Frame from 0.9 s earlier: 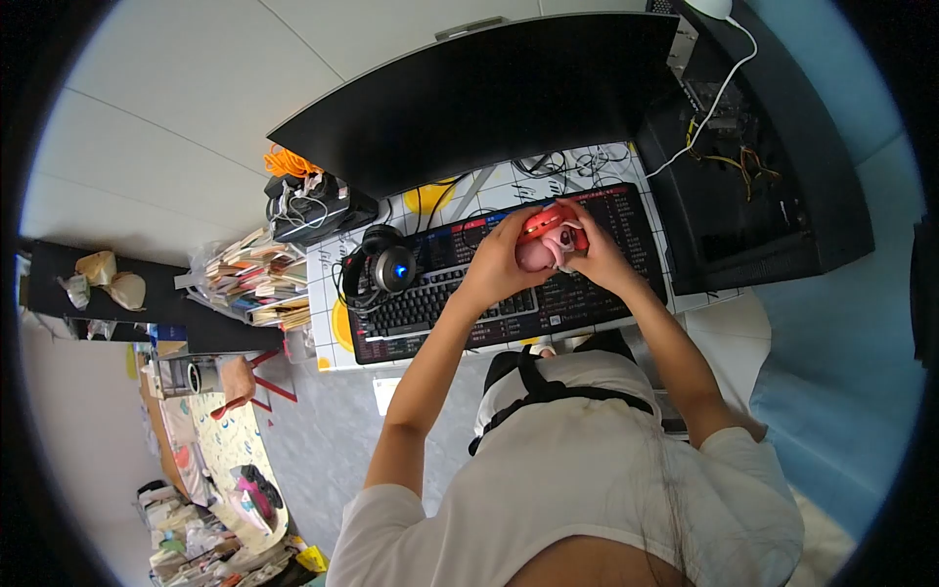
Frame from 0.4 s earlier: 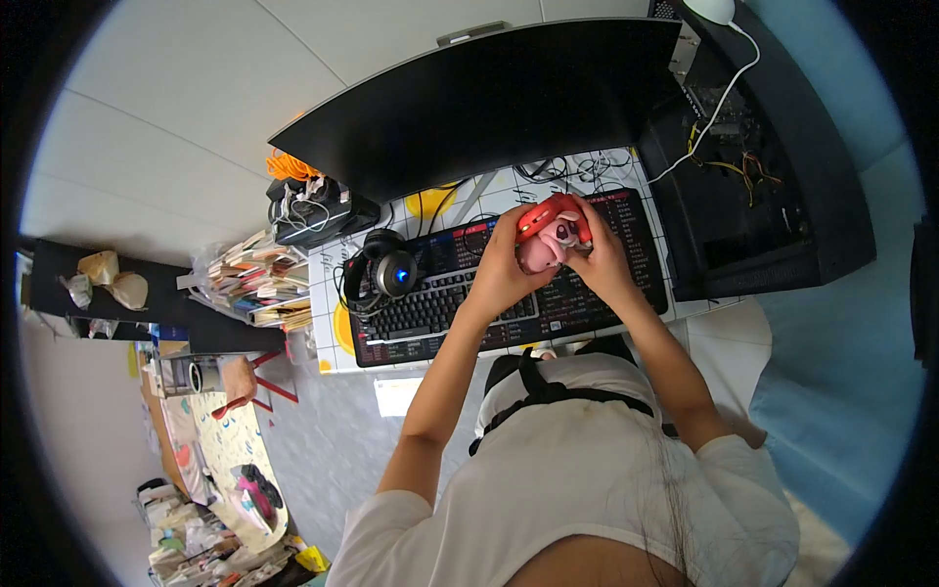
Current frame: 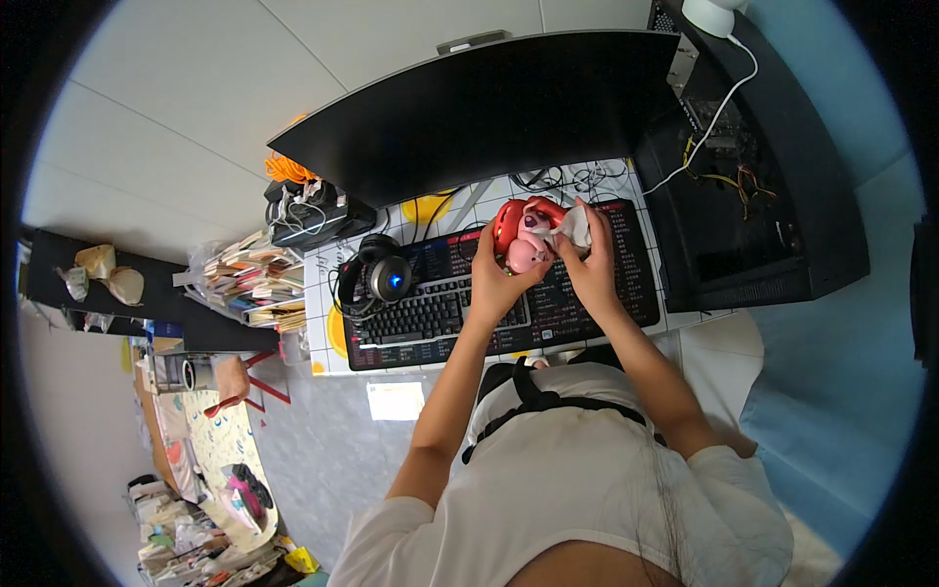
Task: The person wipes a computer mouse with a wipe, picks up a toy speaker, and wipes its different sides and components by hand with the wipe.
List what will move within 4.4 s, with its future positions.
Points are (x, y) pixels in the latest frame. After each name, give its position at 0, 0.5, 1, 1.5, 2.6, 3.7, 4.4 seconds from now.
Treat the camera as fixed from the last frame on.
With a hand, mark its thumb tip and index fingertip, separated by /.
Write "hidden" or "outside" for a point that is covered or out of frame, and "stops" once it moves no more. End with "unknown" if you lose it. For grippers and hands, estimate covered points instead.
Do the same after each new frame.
red and pink toy speaker: (527, 235) (525, 243) (528, 243) (517, 240) (517, 244) stops
white wipe: (575, 227) (561, 236) (562, 239) (564, 245) (546, 252) (556, 229) (555, 237)
left hand: (549, 266)/(510, 218) (552, 268)/(513, 232) (546, 268)/(520, 237) (541, 260)/(510, 236) (543, 269)/(497, 233) (545, 280)/(502, 243) (538, 274)/(507, 241)
right hand: (561, 241)/(579, 200) (551, 247)/(559, 214) (555, 233)/(570, 206) (554, 260)/(548, 236) (550, 274)/(547, 258) (547, 248)/(556, 227) (549, 256)/(557, 226)

